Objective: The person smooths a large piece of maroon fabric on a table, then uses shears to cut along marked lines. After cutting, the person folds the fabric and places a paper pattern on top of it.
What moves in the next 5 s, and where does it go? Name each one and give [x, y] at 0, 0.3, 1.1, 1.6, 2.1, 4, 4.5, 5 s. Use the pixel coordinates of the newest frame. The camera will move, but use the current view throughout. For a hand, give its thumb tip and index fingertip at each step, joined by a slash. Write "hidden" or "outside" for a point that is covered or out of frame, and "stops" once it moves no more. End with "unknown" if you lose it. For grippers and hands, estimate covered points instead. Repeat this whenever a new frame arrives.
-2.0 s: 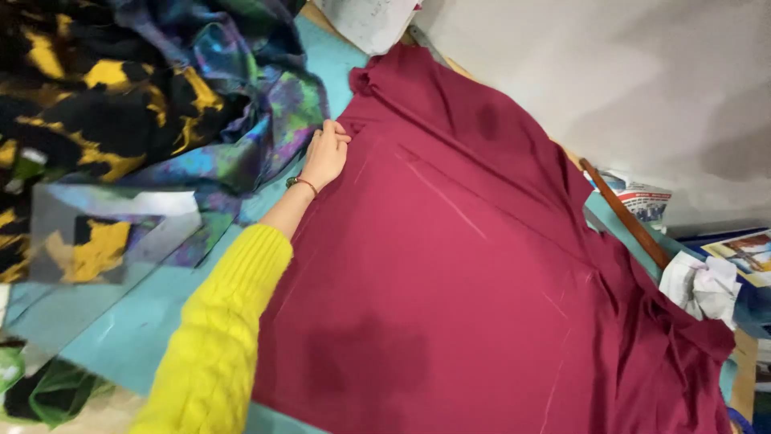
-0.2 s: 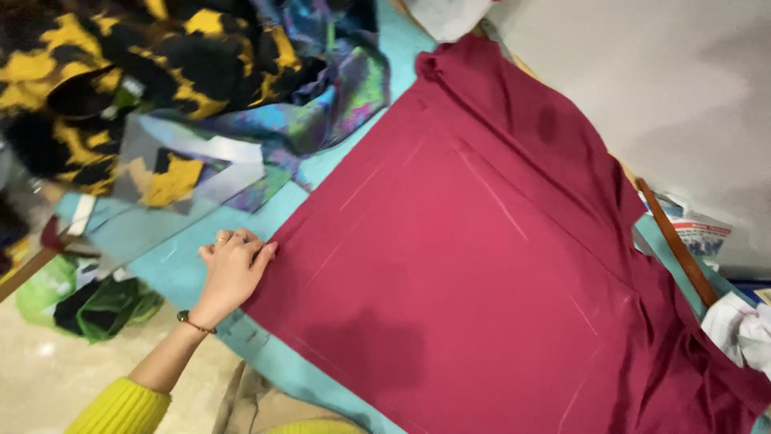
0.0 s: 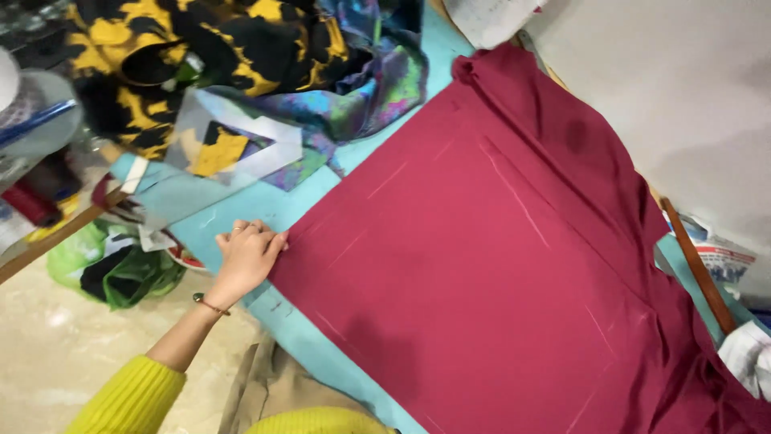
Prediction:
chalk-marked maroon fabric panel: [458, 283] [459, 290] [450, 280] [449, 275] [445, 275] hidden [465, 289] [452, 286]
left hand: [286, 236]/[280, 249] [295, 249]/[282, 250] [271, 239]/[260, 239] [253, 220]/[242, 227] [250, 222]/[240, 229] [244, 255]/[241, 264] [262, 265]/[252, 268] [262, 267]/[253, 267]

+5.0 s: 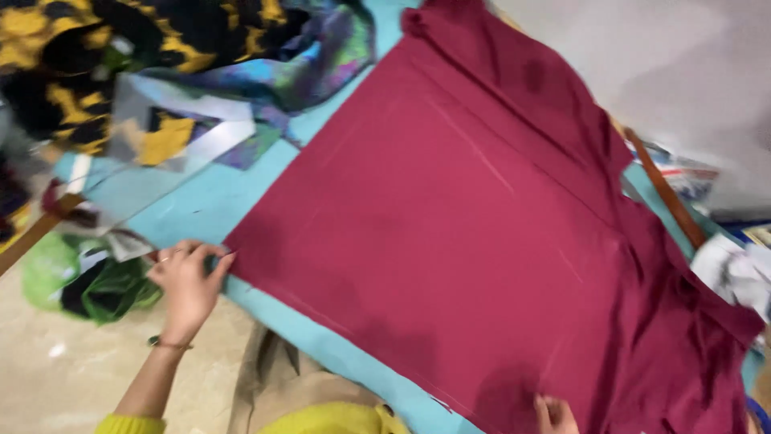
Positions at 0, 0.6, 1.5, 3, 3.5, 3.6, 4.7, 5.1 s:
left hand: [233, 256]/[224, 258] [229, 244]/[221, 245] [395, 290]/[394, 268] [422, 140]/[415, 119] [427, 126]/[421, 100] [421, 111]/[413, 84] [430, 282]/[449, 250] [460, 363]/[481, 333]
right hand: [538, 392]/[543, 397] [528, 377]/[532, 383] [572, 277]/[580, 279] [532, 288]/[548, 280] [532, 290]/[548, 283] [536, 292]/[550, 285] [548, 431]/[568, 430] outside

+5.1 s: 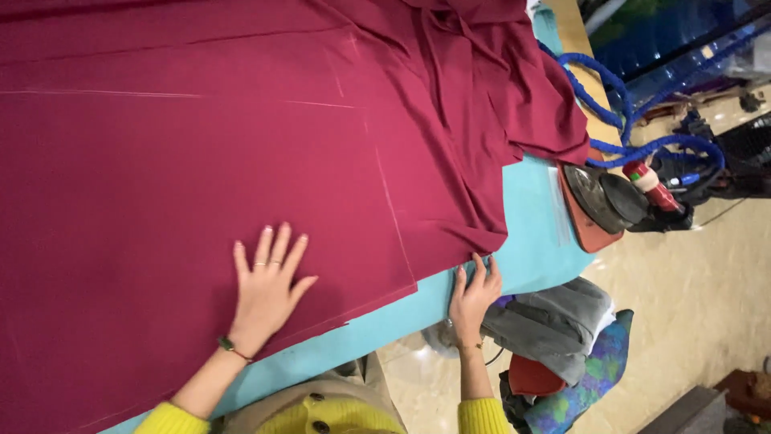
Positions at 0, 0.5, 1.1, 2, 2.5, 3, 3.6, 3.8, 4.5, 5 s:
left hand: [316, 278]/[306, 239] [367, 255]/[360, 216] [345, 230]/[319, 193] [122, 336]/[54, 336] [104, 349]/[38, 342] [85, 355]/[14, 350] [230, 288]/[192, 257] [265, 273]/[233, 239] [301, 251]/[277, 216] [298, 253]/[274, 219]
right hand: [461, 267]/[474, 254] [465, 265]/[476, 251] [359, 214]/[361, 188] unknown

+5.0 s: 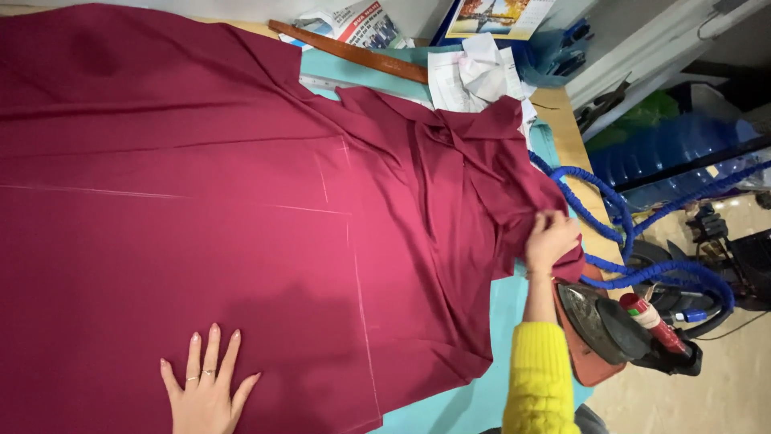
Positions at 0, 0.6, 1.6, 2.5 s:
tailor's shears: hidden [517, 207] [510, 202] [514, 241]
right hand: [542, 213]/[544, 214] [541, 203]/[559, 189] [507, 227]/[513, 225] [507, 262]/[512, 272]

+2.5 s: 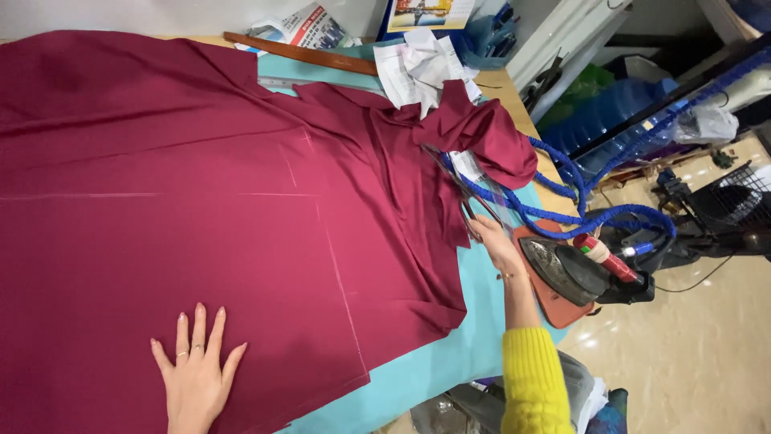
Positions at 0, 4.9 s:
left hand: [242, 349]/[220, 311] outside

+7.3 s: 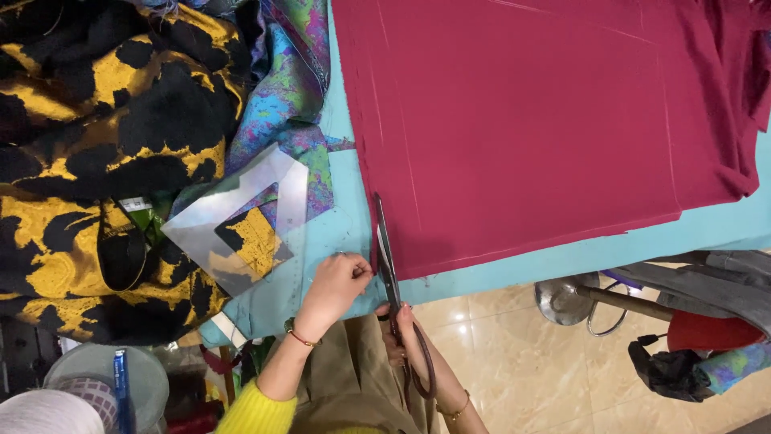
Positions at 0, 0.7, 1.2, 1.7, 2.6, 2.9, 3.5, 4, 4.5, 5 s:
tailor's shears: [393, 289] [393, 271] [390, 251] [388, 240] [384, 228] [382, 221] [382, 201] [380, 173] [382, 150] [384, 135]
left hand: [366, 273]/[368, 285] [365, 275]/[362, 290] [359, 278]/[346, 280] [359, 275]/[345, 279] [359, 171]/[353, 164] [357, 166]/[355, 160] [357, 163]/[357, 171] [357, 165]/[358, 170] stops
right hand: [404, 303]/[373, 318] [398, 280]/[378, 304] [392, 265]/[377, 287] [389, 249]/[377, 275] [389, 240]/[368, 237] [387, 231]/[365, 233] [384, 208]/[364, 226] [386, 175]/[365, 205] [388, 149]/[367, 183] [389, 129]/[367, 166]

